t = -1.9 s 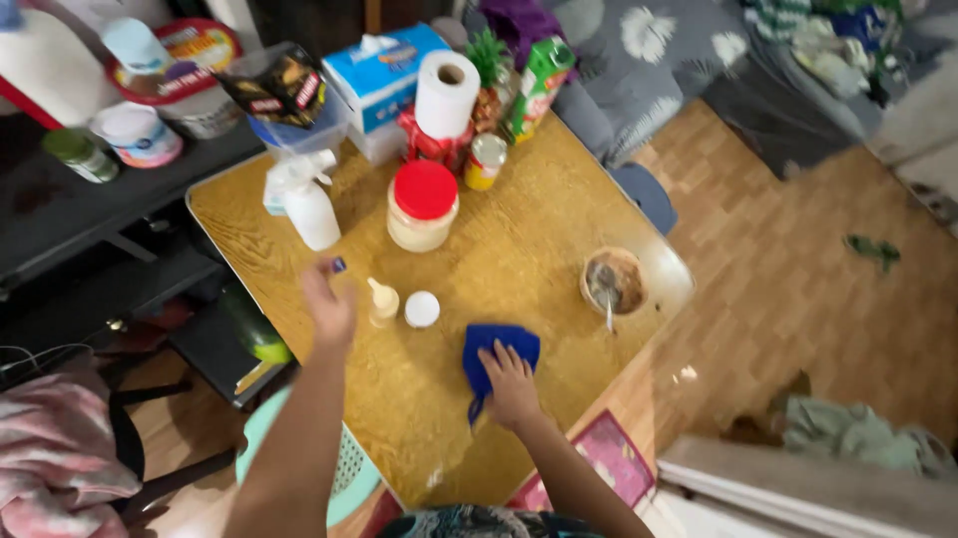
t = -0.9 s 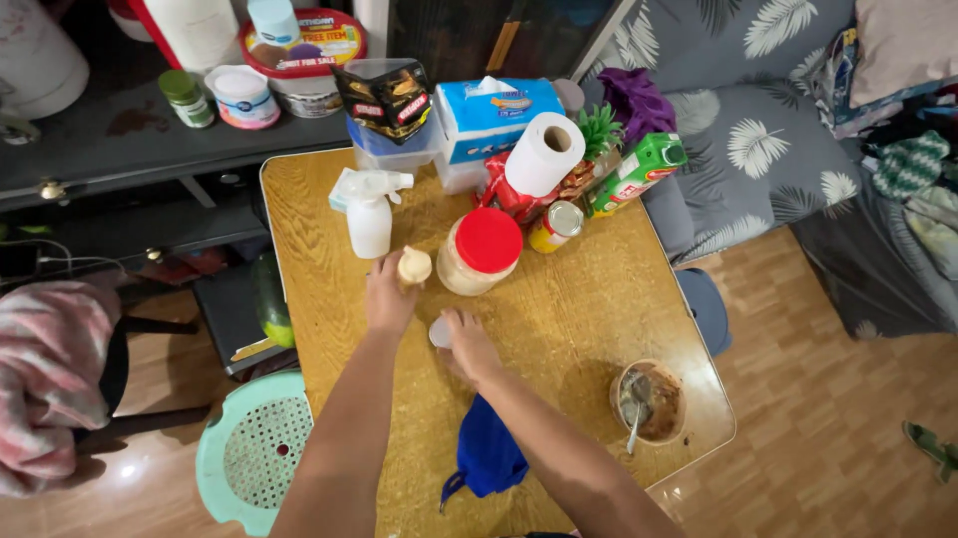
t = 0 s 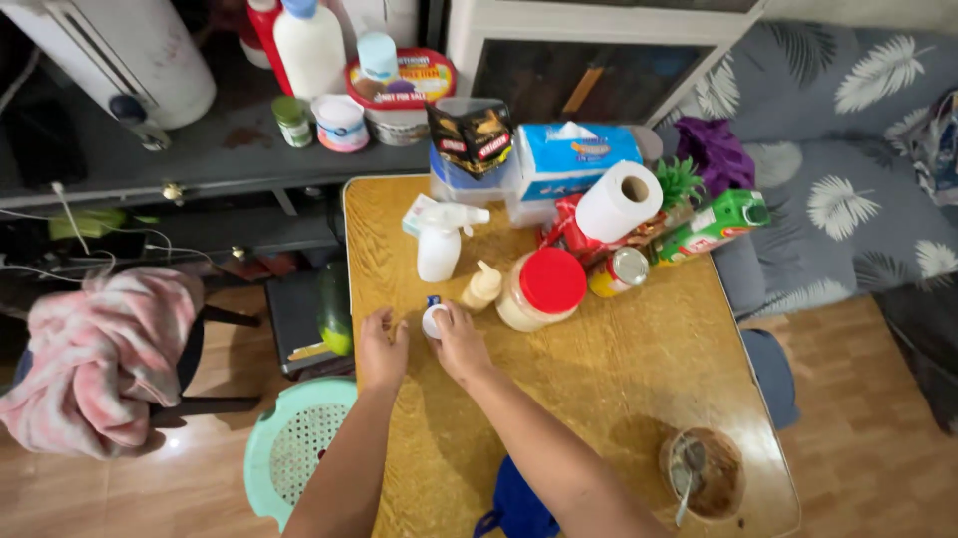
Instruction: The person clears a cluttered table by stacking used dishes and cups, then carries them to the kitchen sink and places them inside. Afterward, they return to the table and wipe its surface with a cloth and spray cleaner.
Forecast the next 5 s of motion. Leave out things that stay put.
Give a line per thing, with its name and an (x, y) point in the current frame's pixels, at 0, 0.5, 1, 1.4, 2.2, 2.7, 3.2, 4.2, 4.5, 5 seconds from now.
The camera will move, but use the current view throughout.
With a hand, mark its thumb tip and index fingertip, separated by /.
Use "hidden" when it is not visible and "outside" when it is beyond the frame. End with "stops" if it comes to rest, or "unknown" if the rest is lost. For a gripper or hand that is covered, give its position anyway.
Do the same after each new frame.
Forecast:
blue cloth: (522, 502) (542, 480) (542, 457) (549, 458) (547, 474) (557, 486) (466, 447) outside (548, 415) (536, 498)
white spray bottle: (440, 242) (441, 237) (433, 250) (385, 381) outside outside outside outside outside outside
left hand: (403, 325)/(389, 310) (462, 259)/(436, 221) (441, 246)/(432, 228) (402, 361)/(388, 332) (510, 525)/(489, 515) (490, 523)/(474, 518) outside outside outside outside
right hand: (432, 334)/(436, 315) (489, 488)/(498, 440) (512, 456)/(514, 419) (518, 454)/(520, 416) (511, 470)/(526, 427) (532, 466)/(549, 436) (433, 426)/(436, 387) outside (514, 405)/(528, 369) (496, 510)/(513, 461)

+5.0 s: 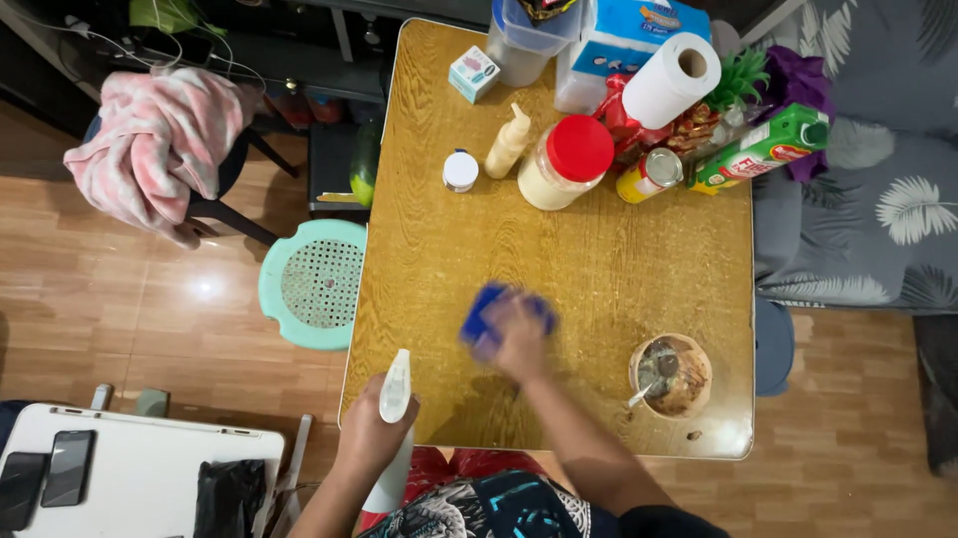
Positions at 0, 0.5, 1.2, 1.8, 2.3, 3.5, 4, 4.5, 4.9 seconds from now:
blue cloth: (506, 318) (454, 369) (525, 306) (440, 364) (504, 393) (584, 423) (569, 393) (585, 426) (585, 426)
white spray bottle: (392, 427) (420, 432) (417, 448) (417, 444) (463, 442) (569, 451) (575, 454) (598, 435) (596, 437)
left hand: (414, 400)/(401, 385) (438, 413)/(427, 398) (438, 420)/(423, 409) (436, 419)/(421, 406) (487, 423)/(472, 399) (593, 424)/(568, 417) (596, 430)/(575, 410) (627, 412)/(602, 390) (623, 413)/(600, 392)
right hand: (467, 332)/(495, 296) (429, 430)/(418, 386) (501, 324)/(510, 291) (434, 406)/(414, 375) (491, 431)/(484, 398) (616, 457)/(596, 427) (589, 425)/(570, 399) (694, 428)/(692, 420) (674, 392)/(677, 369)

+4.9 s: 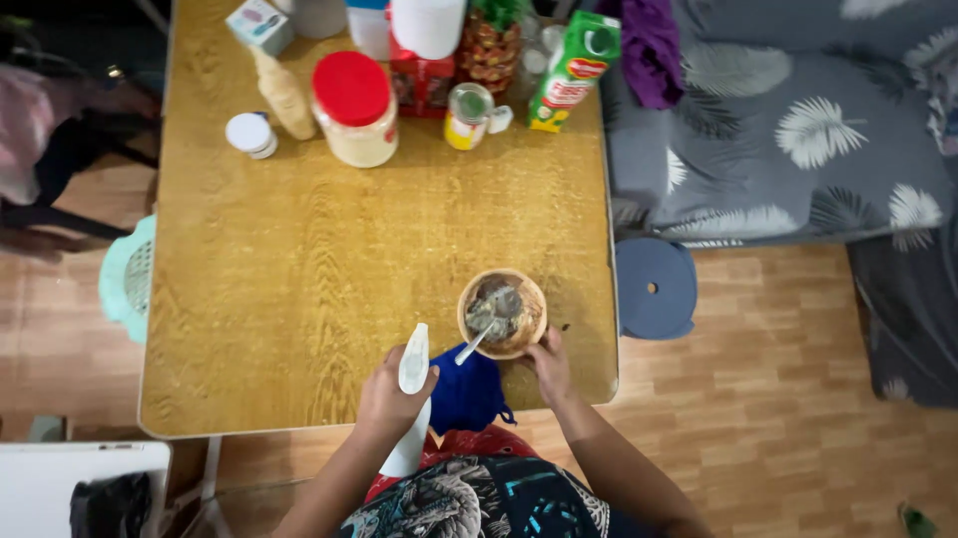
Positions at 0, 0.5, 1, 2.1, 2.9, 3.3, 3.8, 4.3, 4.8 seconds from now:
blue cloth: (465, 392) (465, 392) (465, 392) (599, 318) (459, 327) (466, 259) (559, 250) (521, 323) (472, 344)
white spray bottle: (409, 400) (354, 428) (361, 420) (463, 393) (412, 411) (423, 418) (438, 416) (447, 408) (461, 399)
brown paper bowl with spoon: (501, 312) (325, 242) (287, 228) stops
left hand: (435, 371)/(418, 352) (372, 396)/(354, 394) (382, 390)/(361, 389) (487, 362)/(469, 352) (430, 377)/(411, 369) (443, 383)/(424, 374) (459, 385)/(440, 371) (468, 381)/(449, 366) (480, 370)/(457, 353)
right hand: (520, 344)/(526, 320) (354, 267)/(365, 246) (375, 302)/(388, 264) (594, 326)/(621, 296) (451, 362)/(441, 327) (449, 266)/(452, 244) (534, 253)/(555, 218) (528, 342)/(513, 316) (458, 390)/(445, 347)

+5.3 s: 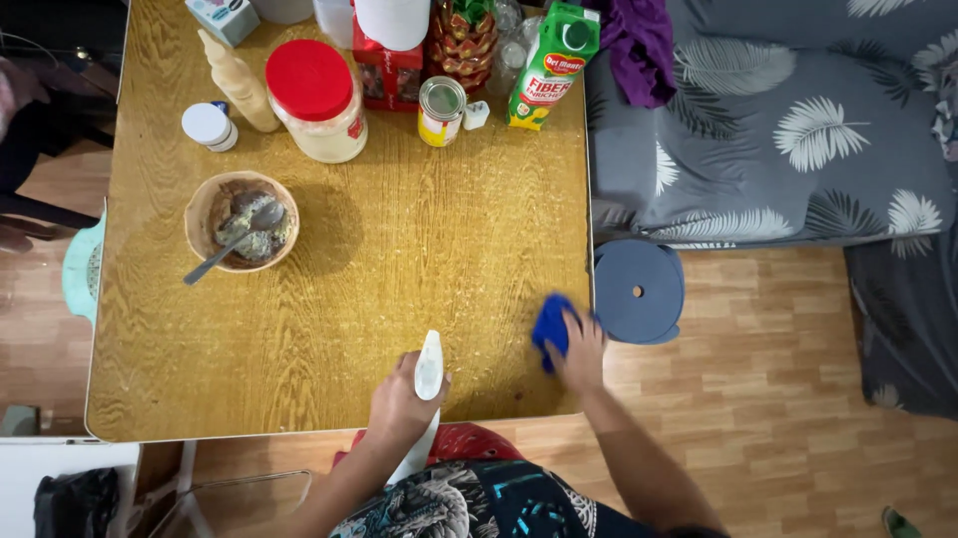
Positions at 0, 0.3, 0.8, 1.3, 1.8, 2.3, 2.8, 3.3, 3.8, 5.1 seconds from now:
blue cloth: (557, 330) (479, 378) (523, 321) (386, 323) (481, 186) (528, 199) (355, 336) (465, 288) (160, 344) (145, 250)
white spray bottle: (424, 403) (419, 406) (391, 407) (378, 386) (365, 376) (355, 365) (309, 374) (273, 409) (111, 472) outside
left hand: (449, 376)/(428, 361) (444, 377)/(426, 362) (417, 381)/(396, 361) (401, 366)/(378, 351) (387, 352)/(366, 345) (375, 341)/(353, 333) (324, 346)/(297, 348) (285, 374)/(265, 379) (126, 447)/(114, 434) outside
right hand: (543, 337)/(561, 307) (450, 400)/(466, 357) (501, 336)/(520, 299) (365, 357)/(358, 318) (462, 189)/(472, 161) (505, 204)/(532, 176) (371, 386)/(324, 348) (447, 299)/(464, 265) (152, 378)/(124, 326) (139, 265)/(132, 221)

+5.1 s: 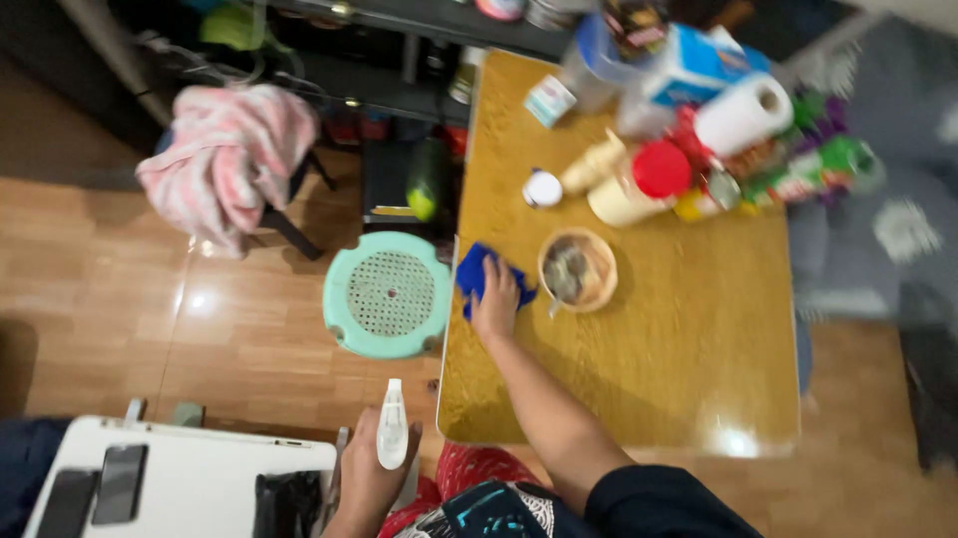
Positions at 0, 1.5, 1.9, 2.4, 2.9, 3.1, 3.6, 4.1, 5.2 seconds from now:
blue cloth: (488, 279) (130, 316) outside outside outside outside hidden outside hidden
white spray bottle: (394, 444) (33, 491) outside outside outside outside hidden hidden hidden
left hand: (417, 429)/(393, 425) (29, 450)/(17, 466) outside outside outside unknown
right hand: (475, 290)/(488, 255) (158, 296)/(150, 307) outside outside outside outside unknown

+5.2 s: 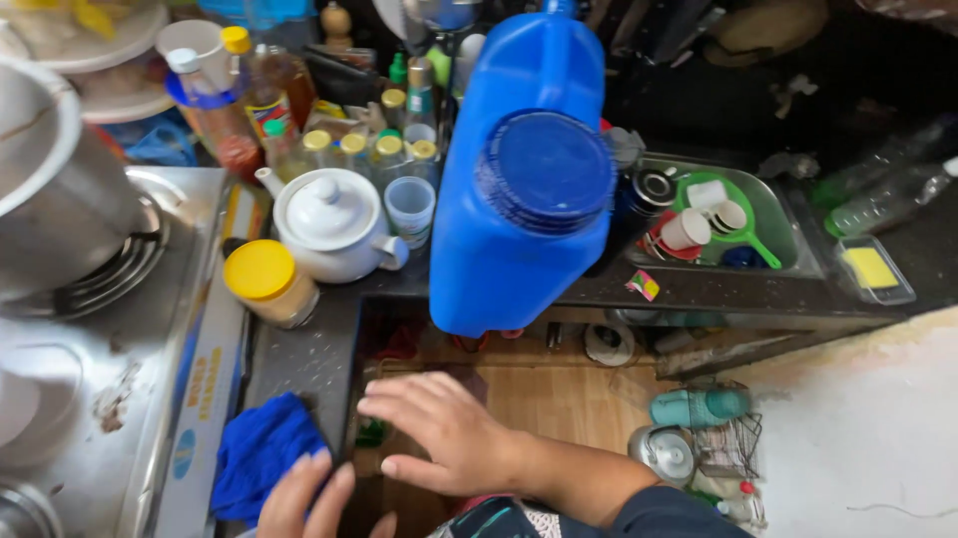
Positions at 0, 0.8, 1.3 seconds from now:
right hand: (384, 467)/(364, 412) (672, 336)/(667, 313) (757, 272)/(752, 254)

